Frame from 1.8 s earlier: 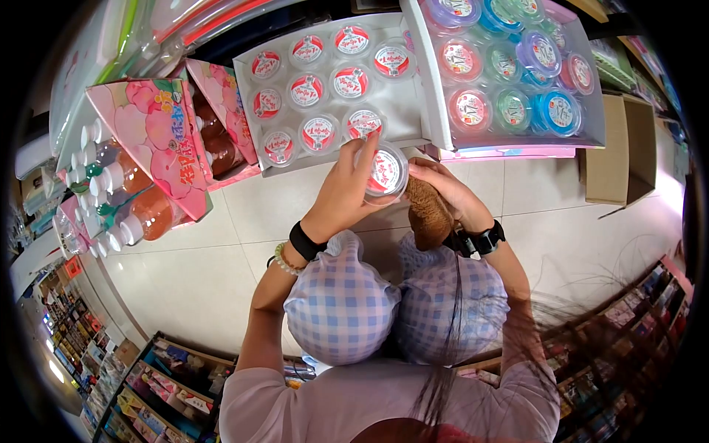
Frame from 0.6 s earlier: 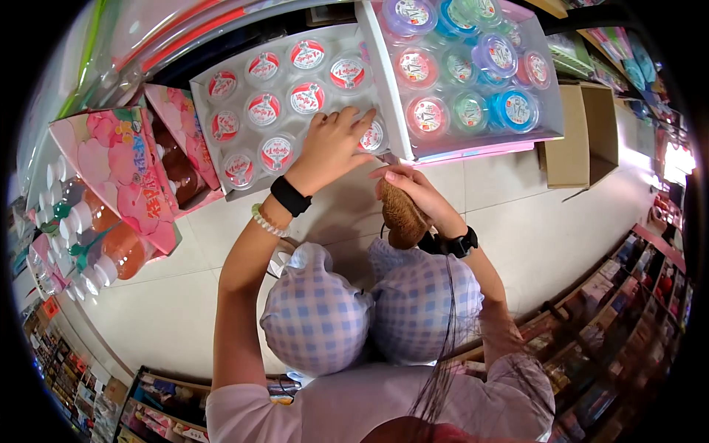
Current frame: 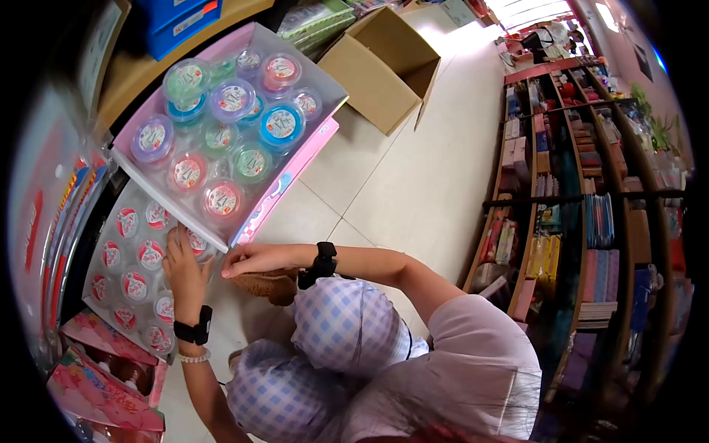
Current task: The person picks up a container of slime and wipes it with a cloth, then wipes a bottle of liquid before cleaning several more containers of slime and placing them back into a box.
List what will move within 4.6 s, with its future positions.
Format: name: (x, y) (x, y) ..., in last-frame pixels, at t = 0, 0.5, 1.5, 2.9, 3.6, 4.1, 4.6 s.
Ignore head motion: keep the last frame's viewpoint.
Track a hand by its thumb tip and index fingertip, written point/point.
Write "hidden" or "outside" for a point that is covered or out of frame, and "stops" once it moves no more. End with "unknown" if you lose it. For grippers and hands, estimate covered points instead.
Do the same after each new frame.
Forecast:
brown cloth: (269, 286) (255, 273) (253, 274) (248, 283) (258, 268) (256, 275) (244, 277)
left hand: (203, 254)/(179, 220) (194, 251)/(165, 227) (192, 255)/(172, 238) (199, 259)/(174, 227) (197, 261)/(177, 232) (196, 262)/(172, 232) (151, 313)/(135, 294)
right hand: (224, 272)/(226, 276) (217, 257)/(215, 264) (219, 251)/(189, 240) (215, 254)/(180, 243) (226, 241)/(192, 234) (227, 249)/(193, 240) (229, 259)/(197, 246)

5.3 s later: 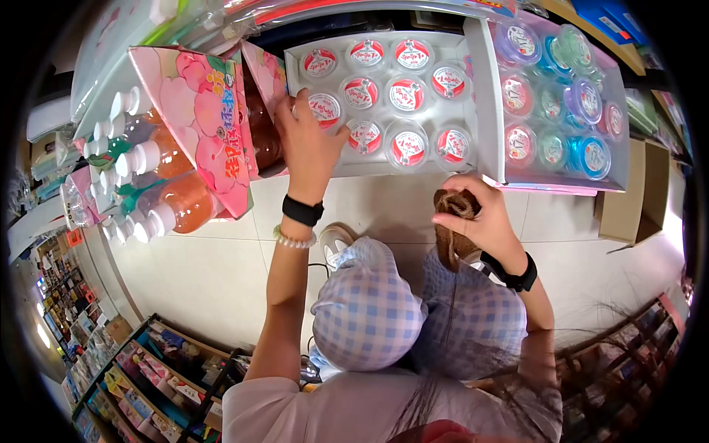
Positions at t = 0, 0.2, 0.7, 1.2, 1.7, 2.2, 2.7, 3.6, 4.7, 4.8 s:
brown cloth: (454, 225) (462, 228) (428, 193) (401, 215) (435, 192) (451, 169) (432, 136) (350, 149) (375, 145) (380, 147)
clear slime tub with red label: (322, 110) (350, 142) (398, 195) (396, 186) (394, 177) (427, 162) (410, 131) (340, 158) (335, 167) (336, 171)
left hand: (339, 124)/(308, 87) (363, 161)/(332, 97) (429, 225)/(388, 152) (422, 221)/(361, 131) (424, 204)/(365, 124) (444, 185)/(400, 91) (433, 164)/(377, 67) (363, 177)/(299, 113) (379, 175)/(257, 139) (386, 183)/(259, 142)
right hand: (438, 213)/(449, 185) (458, 235)/(472, 173) (416, 196)/(420, 152) (405, 230)/(389, 206) (425, 219)/(431, 212) (444, 191)/(452, 137) (424, 146)/(429, 100) (344, 152)/(331, 132) (351, 138)/(350, 108) (355, 142)/(354, 111)

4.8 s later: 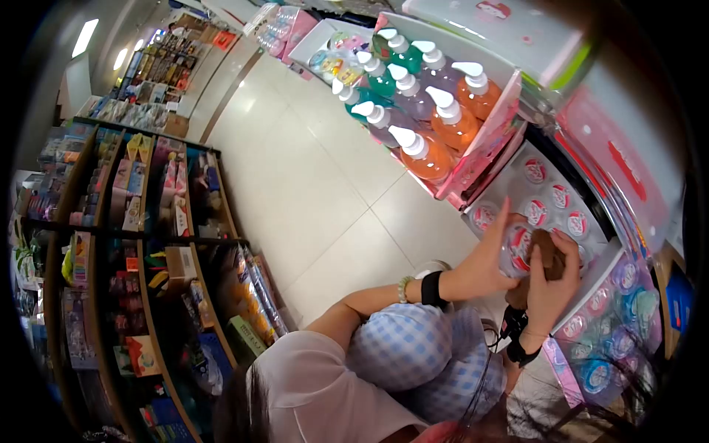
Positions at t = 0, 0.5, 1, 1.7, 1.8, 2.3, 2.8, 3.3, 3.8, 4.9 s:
brown cloth: (543, 260) (576, 279) (546, 281) (554, 268) (553, 258) (558, 267) (557, 268) (556, 272) (566, 278) hidden
clear slime tub with red label: (520, 248) (557, 265) (538, 251) (534, 256) (532, 260) (514, 188) (512, 196) stops
clear slime tub with red label: (536, 210) (536, 210) (536, 210) (536, 210) (536, 210) (536, 210) (536, 210) (536, 212) (555, 240) hidden
left hand: (519, 276)/(505, 191) (553, 297)/(562, 211) (532, 272)/(546, 203) (532, 281)/(549, 215) (533, 279)/(550, 214) (519, 208)/(527, 167) (513, 209)/(528, 180) (535, 228)/(540, 191) (547, 262)/(567, 210) (545, 308)/(569, 251)
right hand: (536, 245)/(552, 234) (563, 270)/(578, 253) (546, 273)/(554, 264) (552, 258)/(562, 252) (542, 252)/(552, 244) (553, 262)/(566, 248) (553, 262)/(566, 248) (557, 268)/(570, 252) (570, 268)/(583, 258) (565, 260)/(572, 250)

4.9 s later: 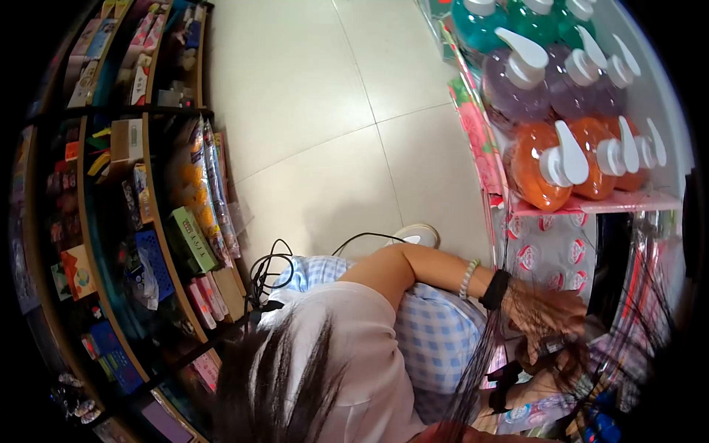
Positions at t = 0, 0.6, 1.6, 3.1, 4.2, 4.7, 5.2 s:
brown cloth: hidden hidden (533, 370) (539, 361) (524, 319) (523, 320) (524, 325)
clear slime tub with red label: hidden hidden (557, 346) (550, 323) (563, 266) (557, 258) (559, 253)
left hand: (525, 358)/(573, 329) (558, 357)/(598, 326) (520, 361)/(579, 336) (556, 317)/(562, 303) (577, 251)/(579, 245) (548, 271)/(579, 250) (549, 277)/(584, 258)
right hand: (570, 345)/(578, 336) (602, 361)/(609, 355) (549, 357)/(557, 360) (530, 356)/(558, 346) (528, 307)/(561, 299) (527, 311)/(550, 301) (530, 316)/(550, 307)

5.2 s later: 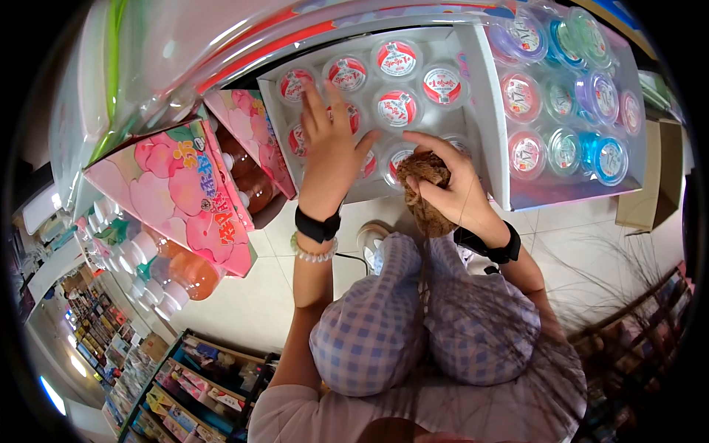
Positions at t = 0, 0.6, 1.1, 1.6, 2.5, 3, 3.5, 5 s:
brown cloth: (425, 186) (438, 192) (445, 199) (424, 208) (426, 203) hidden hidden (453, 185)
clear slime tub with red label: (395, 109) (391, 109) (386, 170) (391, 191) (380, 201) (374, 204) (381, 227) (391, 195)
left hand: (374, 129)/(332, 84) (407, 129)/(383, 92) (414, 207)/(355, 114) (408, 226)/(382, 149) (395, 235)/(370, 158) (404, 248)/(378, 167) (410, 255)/(374, 165) (402, 241)/(367, 145)
right hand: (411, 179)/(408, 134) (431, 176)/(436, 130) (439, 179)/(451, 152) (407, 208)/(402, 185) (406, 215)/(405, 197) (408, 222)/(410, 205) (456, 177)/(461, 157) (437, 171)/(443, 157)

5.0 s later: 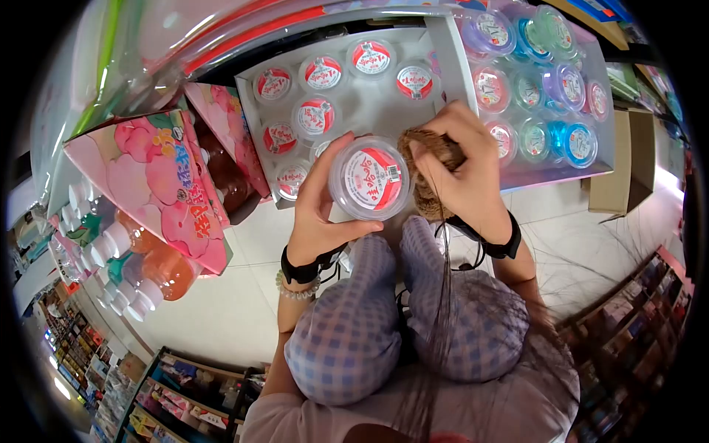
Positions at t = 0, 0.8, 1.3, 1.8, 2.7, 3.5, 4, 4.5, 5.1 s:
brown cloth: (432, 166) (421, 177) (420, 177) (427, 181) (439, 188) (414, 172) (396, 225) (408, 181) (394, 205)
clear slime tub with red label: (371, 178) (370, 160) (366, 101) stops
clear slime tub with red label: (415, 81) (415, 81) (415, 81) (415, 79) (376, 149) (377, 177) (367, 187) (365, 189) (362, 196)
left hand: (383, 225)/(346, 132) (366, 153)/(362, 119) (366, 96)/(364, 70) (413, 100)/(420, 58) (382, 181)/(378, 91) (380, 210)/(375, 129) (379, 226)/(371, 144) (379, 233)/(375, 143) (378, 238)/(382, 150)
right hand: (416, 154)/(421, 140) (409, 168)/(409, 149) (413, 171)/(418, 150) (424, 185)/(428, 160) (430, 185)/(437, 154) (395, 177)/(395, 159) (387, 219)/(388, 203) (394, 192)/(399, 179) (380, 203)/(386, 188)

